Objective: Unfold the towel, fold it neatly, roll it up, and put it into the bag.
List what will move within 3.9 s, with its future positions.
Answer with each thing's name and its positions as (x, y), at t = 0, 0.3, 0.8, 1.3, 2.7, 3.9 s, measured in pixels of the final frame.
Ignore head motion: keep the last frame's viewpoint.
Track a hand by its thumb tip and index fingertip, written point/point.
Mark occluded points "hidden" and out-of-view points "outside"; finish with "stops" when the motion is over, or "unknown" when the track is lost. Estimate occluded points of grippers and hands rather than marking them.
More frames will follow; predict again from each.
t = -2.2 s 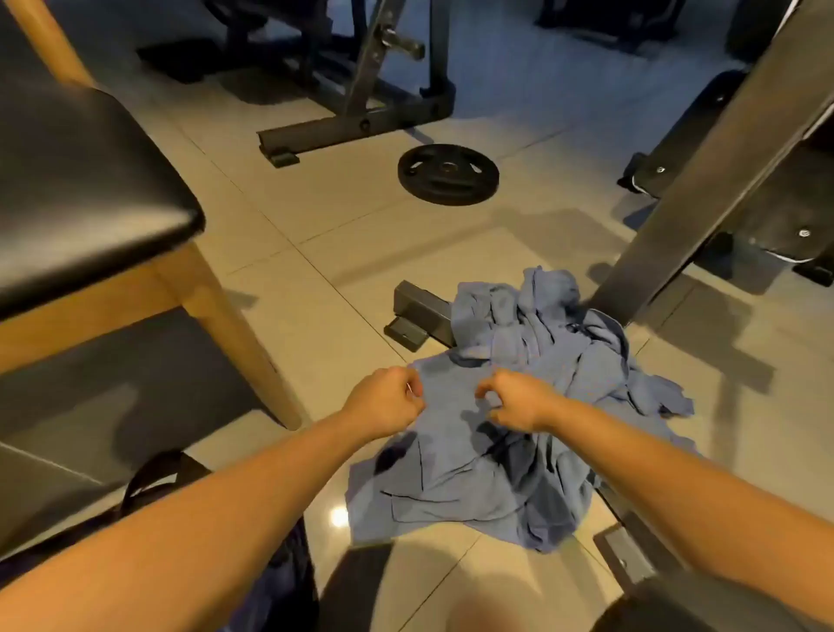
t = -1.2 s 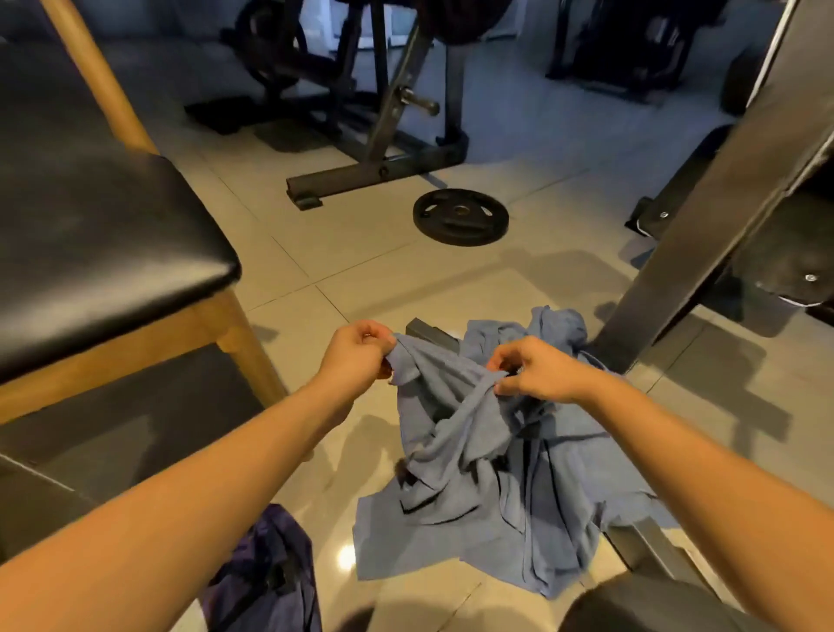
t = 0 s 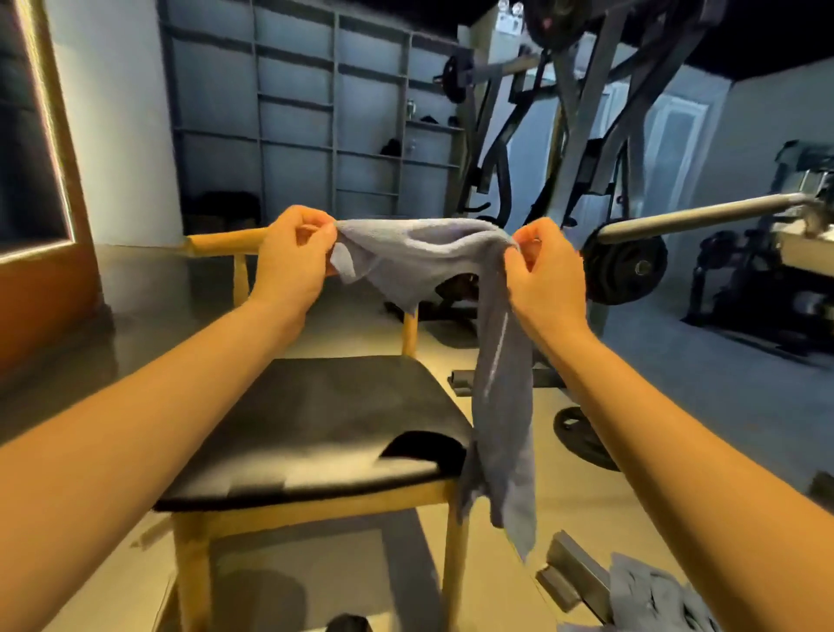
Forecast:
blue-grey towel: (485, 300) (383, 491) (369, 514) (369, 474) (334, 339) (354, 417)
left hand: (327, 227)/(332, 224) (294, 459)/(281, 473) (366, 444)/(367, 430) (376, 351)/(377, 353) (241, 259)/(232, 239) (261, 364)/(262, 372)
right hand: (510, 243)/(512, 248) (410, 473)/(412, 474) (411, 487)/(401, 480) (384, 471)/(389, 454) (401, 271)/(408, 275) (419, 378)/(417, 386)

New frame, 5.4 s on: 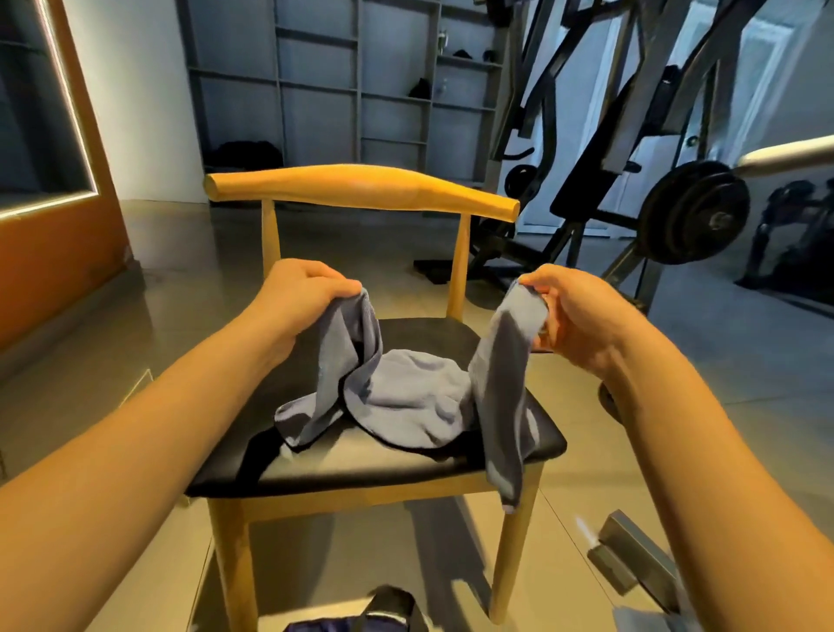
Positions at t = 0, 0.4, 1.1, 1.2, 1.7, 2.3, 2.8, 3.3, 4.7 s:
blue-grey towel: (417, 391) (413, 398) (423, 412) (423, 410) (422, 414) (448, 401) (463, 400) (480, 387) (442, 357)
left hand: (360, 281)/(359, 291) (378, 316)/(390, 309) (404, 326)/(405, 329) (404, 323)/(408, 328) (400, 324)/(411, 329) (402, 372)/(404, 370) (404, 383)/(399, 371) (497, 425)/(506, 416) (364, 357)/(357, 366)
right hand: (517, 285)/(510, 295) (442, 303)/(433, 299) (407, 332)/(427, 346) (409, 327)/(419, 338) (400, 337)/(419, 333) (464, 302)/(465, 313) (498, 298)/(496, 305) (493, 304)/(487, 310) (547, 257)/(545, 262)

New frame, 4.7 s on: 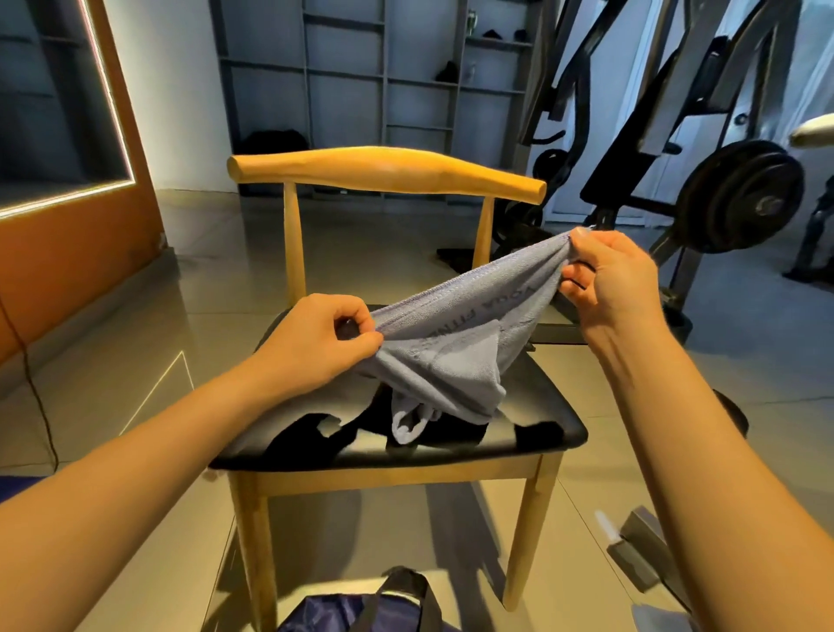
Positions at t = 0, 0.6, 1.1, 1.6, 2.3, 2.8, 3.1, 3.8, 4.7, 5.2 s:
blue-grey towel: (456, 339) (435, 303) (406, 263) (398, 236) (378, 205) (361, 390) (361, 415) (388, 429) (376, 426) (373, 429)
left hand: (377, 337)/(370, 346) (337, 250)/(336, 262) (276, 143)/(285, 144) (252, 120)/(259, 111) (250, 143)/(268, 131) (246, 433)/(254, 438) (239, 473)/(243, 481) (442, 358)/(431, 361) (396, 363)/(383, 373) (385, 363)/(370, 340)
right hand: (570, 237)/(568, 241) (588, 219)/(579, 224) (565, 134)/(573, 147) (564, 71)/(562, 93) (528, 182)/(524, 188) (478, 446)/(472, 455) (479, 476)/(473, 485) (479, 385)/(475, 392) (470, 358)/(473, 365) (463, 341)/(463, 350)

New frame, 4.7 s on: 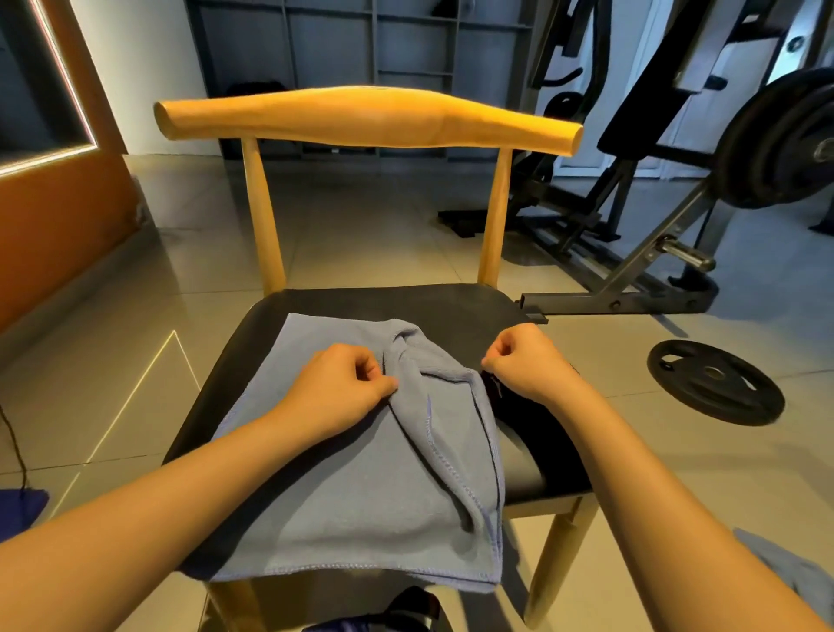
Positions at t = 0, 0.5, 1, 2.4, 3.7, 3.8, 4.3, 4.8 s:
left hand: (393, 375)/(377, 390) (380, 373)/(361, 340) (382, 379)/(362, 341) (380, 379)/(363, 340) (382, 379)/(364, 341) (382, 378)/(363, 341) (381, 377)/(363, 341) (300, 319)/(292, 301)
right hand: (487, 363)/(491, 371) (478, 339)/(478, 351) (440, 341)/(445, 345) (488, 325)/(489, 327) (487, 325)/(499, 329) (483, 326)/(491, 333) (500, 329)/(493, 335) (471, 328)/(477, 332)

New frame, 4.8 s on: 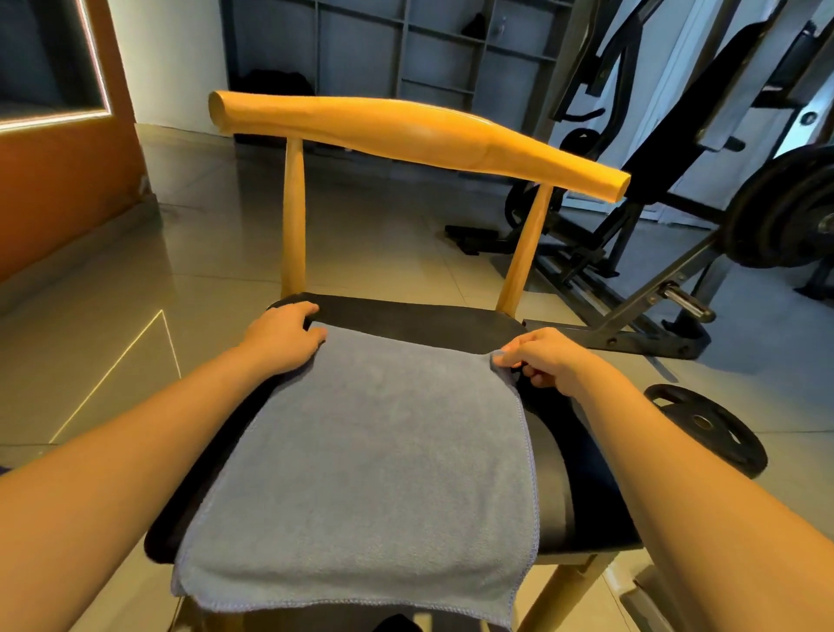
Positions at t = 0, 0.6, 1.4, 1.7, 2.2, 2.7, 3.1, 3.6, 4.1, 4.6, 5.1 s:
blue-grey towel: (384, 463) (415, 442) (421, 400) (426, 432) (428, 443) (428, 450) (422, 434) (414, 433) (411, 420) (396, 432) (398, 436)
left hand: (323, 328)/(315, 307) (321, 300)/(325, 301) (299, 293)/(307, 292) (280, 388)/(292, 391) (276, 449)/(289, 455) (279, 447)/(292, 463) (336, 385)/(338, 345) (328, 383)/(310, 372) (336, 433)/(320, 445) (308, 453)/(316, 468) (312, 500)/(321, 472)
right hand: (495, 358)/(499, 363) (509, 328)/(508, 332) (559, 327)/(554, 327) (569, 418)/(561, 414) (576, 460)/(570, 463) (571, 470)/(580, 491) (526, 395)/(537, 372) (512, 401)/(518, 396) (449, 304)/(459, 283) (380, 510)/(378, 512) (406, 528)/(392, 514)

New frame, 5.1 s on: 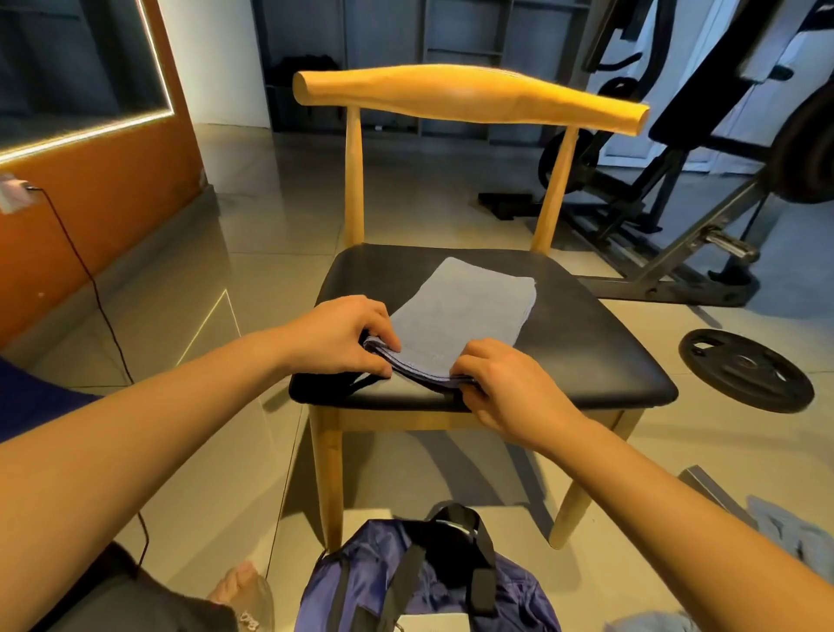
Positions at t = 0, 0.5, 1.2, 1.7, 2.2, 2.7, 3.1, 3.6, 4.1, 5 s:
left hand: (397, 366)/(401, 351) (418, 345)/(418, 347) (407, 333)/(381, 355) (411, 346)/(420, 348) (413, 341)/(417, 343) (417, 323)/(409, 326) (421, 347)/(420, 330) (419, 318)/(391, 339) (430, 329)/(426, 320) (427, 300)/(418, 313)
right hand: (466, 386)/(454, 379) (442, 385)/(454, 365) (484, 364)/(504, 390) (506, 382)/(507, 390) (508, 400)/(497, 386) (514, 345)/(506, 349) (498, 373)/(507, 362) (514, 351)/(528, 367) (499, 353)/(507, 341) (511, 326)/(531, 355)

